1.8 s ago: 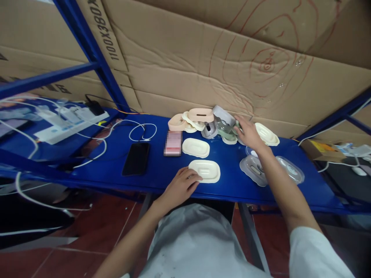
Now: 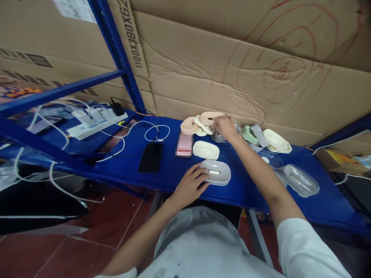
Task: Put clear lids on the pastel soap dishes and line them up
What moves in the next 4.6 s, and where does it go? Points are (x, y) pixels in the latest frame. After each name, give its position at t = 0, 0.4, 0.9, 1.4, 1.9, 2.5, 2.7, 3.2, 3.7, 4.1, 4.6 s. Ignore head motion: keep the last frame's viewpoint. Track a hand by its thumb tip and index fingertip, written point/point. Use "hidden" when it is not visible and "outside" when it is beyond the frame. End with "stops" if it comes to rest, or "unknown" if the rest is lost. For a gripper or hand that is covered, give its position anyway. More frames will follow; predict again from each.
lavender soap dish: (215, 172) (215, 173) (216, 173) (216, 172) (216, 173) (216, 173) (216, 172) (215, 174) (215, 173) (221, 173) (342, 213)
clear lid: hidden hidden hidden hidden hidden (222, 128) (228, 112) (216, 170) (216, 169) (221, 170) (343, 209)
pink soap dish: (212, 118) (214, 124) (216, 121) (223, 126) (231, 144) stops
left hand: (209, 184)/(211, 179) (208, 184)/(212, 179) (209, 184)/(211, 179) (208, 184)/(211, 179) (208, 184)/(211, 179) (208, 184)/(211, 179) (208, 184)/(212, 178) (208, 183)/(211, 167) (208, 181)/(206, 167) (210, 186)/(207, 166) (232, 192)/(244, 182)
right hand: (215, 124)/(213, 122) (208, 133)/(205, 132) (212, 122)/(215, 115) (220, 130)/(224, 126) (227, 131)/(228, 127) (220, 130)/(223, 120) (227, 120)/(233, 106) (222, 184)/(222, 168) (220, 182)/(217, 168) (225, 186)/(221, 173) (326, 222)/(362, 218)

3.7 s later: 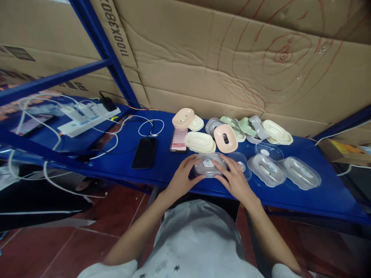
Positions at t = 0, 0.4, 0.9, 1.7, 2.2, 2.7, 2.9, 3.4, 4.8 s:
lavender soap dish: (209, 167) (214, 168) (341, 204) (327, 181) stops
clear lid: (209, 163) (213, 165) (342, 201) (327, 179) stops
pink soap dish: (225, 138) (225, 138) (225, 138) (225, 138) (225, 138) (227, 133) (226, 132) (205, 167) (202, 171)
cream soap dish base: (199, 141) (199, 141) (199, 141) (199, 141) (195, 148) (208, 174) (207, 171) hidden hidden
clear lid: (239, 165) (239, 165) (239, 165) (214, 171) (228, 164) (229, 159) (229, 159) (229, 159) (203, 168)
left hand: (203, 176)/(201, 161) (204, 180)/(200, 160) (228, 185)/(239, 175) (201, 164)/(210, 156) (189, 161)/(194, 158) (199, 184)/(203, 180) (198, 181)/(201, 168) (199, 180)/(204, 174) (197, 182)/(198, 163)
right hand: (216, 176)/(212, 161) (221, 179)/(216, 166) (323, 213)/(361, 209) (321, 187)/(347, 181) (232, 177)/(231, 167) (221, 143)/(223, 138) (228, 149)/(225, 142) (213, 183)/(205, 176) (210, 183)/(206, 166)

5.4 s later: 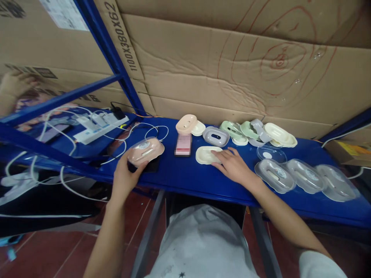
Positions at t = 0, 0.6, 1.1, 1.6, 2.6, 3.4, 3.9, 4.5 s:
pink soap dish: (186, 124) (188, 123) (222, 168) (207, 170) (208, 172) (206, 171) (206, 171) (154, 123)
cream soap dish base: (209, 155) (205, 156) (206, 172) hidden hidden hidden hidden hidden
clear lid: (272, 154) (272, 154) (272, 154) (272, 154) (230, 155) (207, 168) (207, 167) (154, 119)
left hand: (147, 160)/(134, 149) (173, 162)/(172, 152) (201, 179)/(202, 175) (201, 181)/(206, 173) (202, 182)/(206, 167) (202, 183)/(203, 162) (202, 183)/(202, 161) (157, 134)/(144, 117)
right hand: (212, 163)/(210, 152) (187, 131)/(184, 128) (231, 185)/(228, 177) (213, 186)/(207, 177) (240, 158)/(241, 149) (213, 183)/(204, 171) (211, 183)/(207, 167) (213, 180)/(212, 162)

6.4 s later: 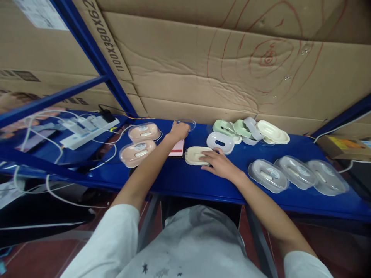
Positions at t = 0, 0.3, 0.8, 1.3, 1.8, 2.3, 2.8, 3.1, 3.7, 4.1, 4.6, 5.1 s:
cream soap dish base: (199, 156) (201, 157) (198, 162) (198, 162) (202, 166) hidden hidden hidden hidden hidden hidden hidden
lavender soap dish: (220, 143) (220, 143) (219, 142) (201, 153) (207, 154) (215, 162) (212, 164) (213, 165) (213, 163) (214, 163) (214, 163) (192, 127)
clear lid: (185, 125) (199, 133) (184, 173) (180, 171) (171, 169) (171, 169) (191, 157) (213, 153) (213, 159) (215, 159) (215, 160) (192, 123)
left hand: (187, 132)/(190, 132) (200, 140)/(203, 137) (186, 188)/(193, 185) (185, 185)/(190, 182) (195, 172)/(199, 162) (207, 173)/(211, 169) (189, 173)/(188, 172) (209, 168)/(203, 163) (207, 172)/(208, 156) (207, 172)/(211, 157) (207, 173)/(208, 160) (190, 137)/(189, 121)
right hand: (202, 167)/(199, 160) (206, 166)/(203, 159) (215, 153)/(212, 143) (207, 159)/(201, 155) (210, 166)/(206, 159) (223, 174)/(216, 167) (210, 190)/(219, 163) (224, 171)/(224, 156) (222, 172)/(220, 158) (223, 174)/(221, 160) (224, 175)/(220, 161) (223, 176)/(223, 158)

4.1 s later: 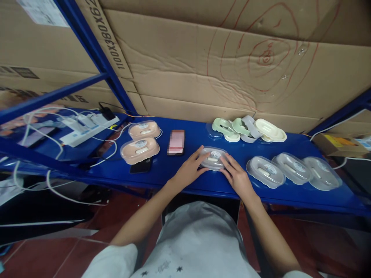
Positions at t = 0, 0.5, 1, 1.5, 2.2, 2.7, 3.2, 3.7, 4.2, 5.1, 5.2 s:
lavender soap dish: (213, 160) (213, 160) (191, 125) (179, 123) (174, 123) stops
clear lid: (214, 156) (214, 157) (192, 121) (179, 120) (174, 120) stops
green soap dish: (223, 127) (223, 127) (223, 127) (223, 127) (223, 127) (223, 127) (218, 129) (213, 128) (208, 132) (206, 170) (205, 171)
cream soap dish base: (232, 137) (232, 137) (232, 137) (232, 137) (234, 137) (223, 137) (223, 138) (217, 136) (216, 149) hidden hidden
clear lid: (213, 130) (213, 130) (213, 130) (213, 130) (211, 151) (208, 149) stops
left hand: (206, 169)/(210, 154) (206, 170)/(208, 158) (189, 136)/(188, 119) (178, 127)/(180, 115) (214, 155)/(216, 149) (213, 153)/(211, 145) (209, 133)/(211, 130) (205, 129)/(206, 128) (201, 135)/(202, 134) (198, 182)/(202, 177) (198, 184)/(202, 178)
right hand: (222, 171)/(220, 157) (223, 172)/(219, 158) (222, 172)/(222, 155) (220, 173)/(217, 162) (225, 142)/(222, 135) (221, 142)/(216, 134) (227, 140)/(228, 138) (219, 141)/(218, 139) (226, 158)/(224, 156) (218, 189)/(214, 175) (217, 188)/(211, 178)

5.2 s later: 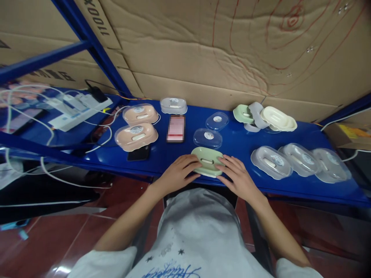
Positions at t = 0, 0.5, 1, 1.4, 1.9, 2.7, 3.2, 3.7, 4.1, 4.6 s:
green soap dish: (208, 161) (198, 161) (194, 161) (199, 159) (198, 140) (200, 115) stops
clear lid: (208, 138) (208, 138) (209, 137) (199, 155) (198, 135) (200, 111) stops
clear lid: (217, 121) (217, 121) (217, 121) (217, 121) (217, 120) (216, 135) (208, 134) (199, 131) stops
green soap dish: (243, 114) (243, 114) (243, 114) (243, 114) (243, 114) (241, 115) (236, 114) (215, 150) (197, 159) (210, 145)
cream soap dish base: hidden hidden hidden hidden hidden hidden (229, 123) (229, 123) (231, 134) (212, 159)
left hand: (200, 173)/(204, 167) (192, 173)/(195, 169) (190, 172)/(189, 159) (195, 169)/(192, 149) (197, 164)/(200, 150) (220, 146)/(220, 139) (214, 140)/(214, 137) (204, 162)/(215, 159) (190, 170)/(199, 166) (209, 156)/(212, 152)
right hand: (219, 178)/(213, 167) (211, 178)/(203, 169) (218, 150)/(215, 138) (214, 168)/(205, 156) (219, 132)/(213, 121) (234, 120)/(242, 113) (236, 115)/(235, 115) (234, 160)/(221, 152) (227, 141)/(222, 137) (223, 159)/(221, 145)

